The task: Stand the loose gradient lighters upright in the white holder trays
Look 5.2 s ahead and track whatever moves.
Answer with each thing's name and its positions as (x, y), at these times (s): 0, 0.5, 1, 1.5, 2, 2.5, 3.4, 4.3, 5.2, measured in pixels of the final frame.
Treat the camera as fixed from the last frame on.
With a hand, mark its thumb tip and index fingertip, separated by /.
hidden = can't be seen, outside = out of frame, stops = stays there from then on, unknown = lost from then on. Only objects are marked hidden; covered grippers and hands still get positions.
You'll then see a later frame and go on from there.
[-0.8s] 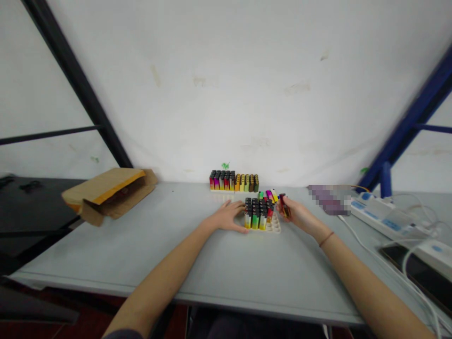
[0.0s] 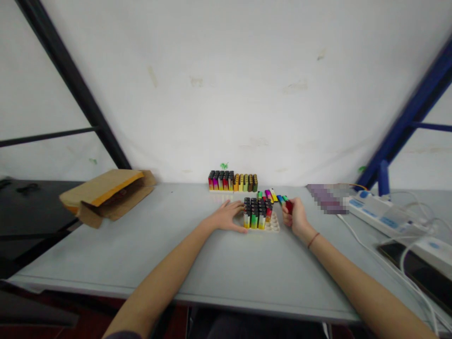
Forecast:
red gradient lighter: (290, 207) (289, 208) (289, 207) (281, 209) (270, 216) stops
right hand: (288, 197)/(288, 209) (289, 194)/(288, 209) (289, 195)/(289, 209) (274, 201)/(276, 208) (273, 214)/(273, 210) (290, 203)/(287, 201) (280, 196)/(280, 205) (280, 200)/(282, 211) (283, 199)/(285, 210)

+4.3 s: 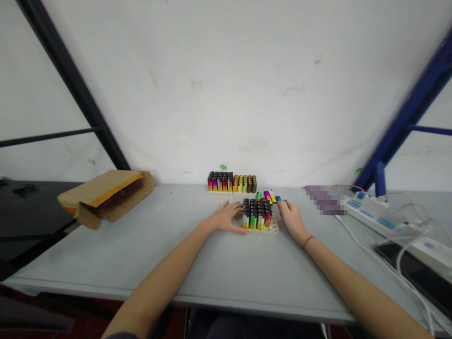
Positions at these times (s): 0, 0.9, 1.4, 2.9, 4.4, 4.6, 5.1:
green gradient lighter: (285, 203) (288, 204) (290, 198) (268, 222) stops
blue gradient lighter: (278, 200) (278, 200) (278, 200) (278, 200) (287, 207) stops
right hand: (279, 201)/(281, 212) (281, 200)/(284, 211) (281, 196)/(283, 201) (284, 199)/(278, 197) (286, 200)/(285, 209) stops

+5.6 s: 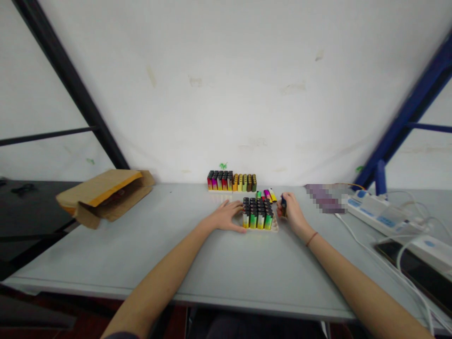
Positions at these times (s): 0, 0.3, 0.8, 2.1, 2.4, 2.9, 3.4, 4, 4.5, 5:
white holder tray with lighters: (260, 222) (260, 222) (260, 222) hidden (245, 221) (253, 215) stops
blue gradient lighter: (283, 205) (275, 204) (273, 207) (265, 201) stops
green gradient lighter: (258, 195) (258, 195) (258, 195) (258, 195) (264, 193) (273, 199) (279, 197) (276, 202) (283, 205) (283, 204)
purple gradient lighter: (267, 194) (267, 194) (267, 194) (267, 193) (273, 192) (286, 194) stops
white-yellow gradient lighter: (273, 195) (273, 195) (273, 195) (272, 192) (278, 192) (294, 196) stops
right hand: (284, 193)/(280, 201) (277, 197)/(272, 196) (274, 201)/(269, 201) (263, 210)/(259, 202) (268, 205)/(263, 198) (275, 202)/(277, 203) (276, 197)/(276, 203) (273, 196)/(275, 201) (282, 196)/(279, 207) (284, 195)/(281, 207)

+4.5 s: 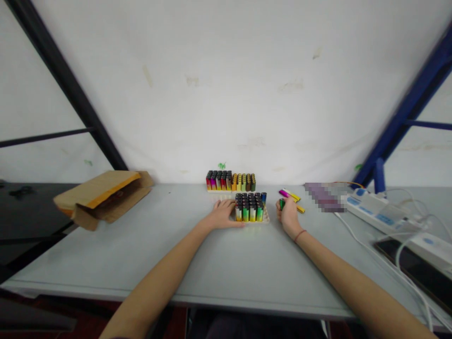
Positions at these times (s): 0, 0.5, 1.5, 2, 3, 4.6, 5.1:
green gradient lighter: (282, 204) (282, 204) (272, 199) (265, 203) stops
red gradient lighter: (299, 209) (299, 209) (299, 209) (299, 209) (281, 206) (282, 206) (284, 204)
right hand: (281, 196)/(278, 207) (283, 195)/(280, 206) (273, 194)/(270, 192) (268, 200)/(263, 197) (283, 209)/(282, 206) (283, 198)/(280, 206) (284, 196)/(282, 204)

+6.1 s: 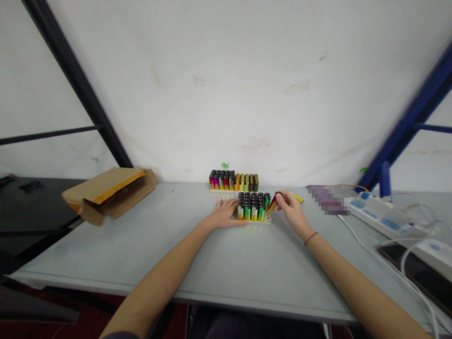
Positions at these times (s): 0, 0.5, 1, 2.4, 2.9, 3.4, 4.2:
right hand: (276, 195)/(274, 197) (270, 202)/(270, 200) (270, 203)/(270, 201) (284, 194)/(286, 208) (288, 196)/(285, 207) (292, 196)/(290, 204) (289, 193)/(286, 203)

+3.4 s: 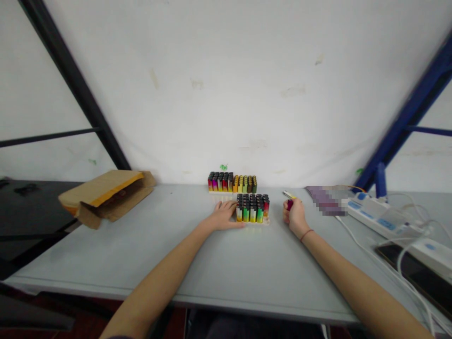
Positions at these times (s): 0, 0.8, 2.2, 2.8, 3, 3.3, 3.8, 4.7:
purple gradient lighter: (290, 204) (286, 202) (267, 211) stops
white-yellow gradient lighter: (291, 196) (291, 196) (291, 196) (291, 196) (291, 196) (291, 197) (285, 201) (283, 202)
right hand: (290, 197)/(288, 205) (286, 194)/(284, 204) (268, 206)/(266, 203) (283, 197)/(285, 193) (292, 198)/(301, 196) (296, 199)/(293, 196) (290, 205)/(287, 204) (284, 193)/(283, 207)

